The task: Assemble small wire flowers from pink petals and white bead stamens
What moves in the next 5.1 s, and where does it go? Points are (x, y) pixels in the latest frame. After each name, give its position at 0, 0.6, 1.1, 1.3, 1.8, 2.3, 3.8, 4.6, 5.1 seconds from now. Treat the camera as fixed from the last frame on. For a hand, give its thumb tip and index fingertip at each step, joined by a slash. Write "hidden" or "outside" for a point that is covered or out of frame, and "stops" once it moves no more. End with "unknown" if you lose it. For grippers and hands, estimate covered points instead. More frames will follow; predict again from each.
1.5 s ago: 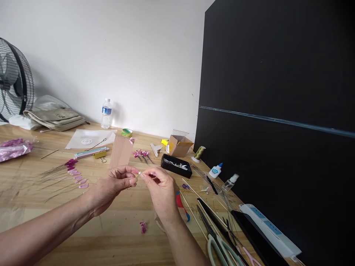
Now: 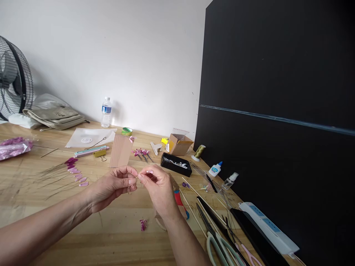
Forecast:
small pink wire flower with white bead stamen: (138, 176) (138, 174) (140, 175) (139, 175) (140, 174) (144, 171) (137, 172) stops
right hand: (141, 173)/(140, 178) (138, 174)/(137, 172) (139, 173)/(139, 172) (139, 174)/(139, 173) (141, 173)/(140, 173) (145, 170)/(144, 170) (139, 174)/(136, 175) (139, 174)/(139, 179) (136, 175)/(136, 179)

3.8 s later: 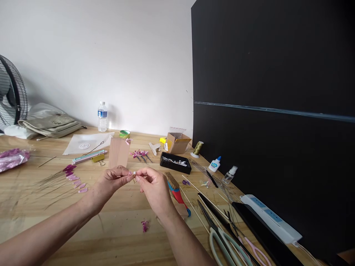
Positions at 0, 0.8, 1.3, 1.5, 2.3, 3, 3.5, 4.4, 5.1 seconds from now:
left hand: (136, 175)/(135, 182) (136, 178)/(141, 178) (134, 175)/(137, 179) (134, 174)/(136, 184) (134, 175)/(139, 182) (132, 175)/(134, 179) (133, 176)/(134, 178) stops

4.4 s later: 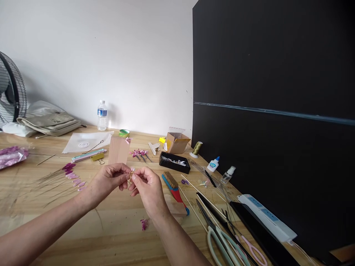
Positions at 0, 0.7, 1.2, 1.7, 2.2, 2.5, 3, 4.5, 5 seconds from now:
left hand: (133, 174)/(133, 177) (133, 174)/(132, 177) (133, 174)/(133, 178) (131, 173)/(130, 182) (132, 173)/(130, 184) (131, 174)/(130, 182) (125, 176)/(133, 175) (128, 174)/(132, 176) (129, 174)/(132, 175)

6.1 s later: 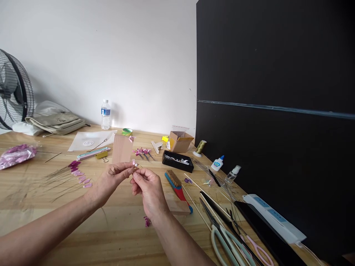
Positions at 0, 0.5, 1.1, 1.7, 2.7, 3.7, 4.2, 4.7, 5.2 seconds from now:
small pink wire flower with white bead stamen: (135, 165) (127, 162) (133, 167) (135, 167) (133, 169) (136, 166) stops
left hand: (136, 169)/(140, 169) (133, 165)/(134, 165) (137, 172)/(137, 170) stops
right hand: (134, 172)/(133, 175) (133, 175)/(130, 176) (139, 175)/(138, 168) (141, 173)/(136, 174) (140, 173)/(133, 176) (142, 171)/(136, 179) (139, 174)/(140, 176) (138, 172)/(134, 177) (135, 171)/(132, 173)

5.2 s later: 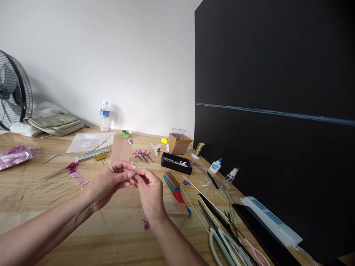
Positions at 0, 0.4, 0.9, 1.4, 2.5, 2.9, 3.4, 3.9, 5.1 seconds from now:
left hand: (137, 172)/(134, 171) (136, 170)/(134, 173) (137, 173)/(137, 174) (136, 171)/(135, 174) (134, 171)/(136, 173) (137, 172)/(137, 174) (132, 165)/(131, 169) (141, 176)/(138, 179) (139, 174)/(140, 176)
right hand: (134, 173)/(131, 175) (134, 174)/(134, 177) (132, 176)/(134, 178) (132, 175)/(132, 176) (136, 174)/(134, 176) (134, 173)/(133, 177) (130, 177)/(127, 174) (135, 174)/(133, 174) (137, 171)/(138, 173)

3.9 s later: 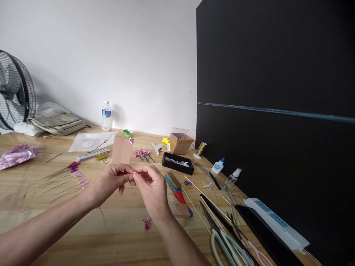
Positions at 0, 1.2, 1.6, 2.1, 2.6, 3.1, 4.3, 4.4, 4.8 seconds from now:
left hand: (141, 176)/(139, 179) (139, 173)/(140, 175) (138, 172)/(137, 173) (137, 171)/(136, 173) (139, 173)/(140, 175) (137, 173)/(135, 177) stops

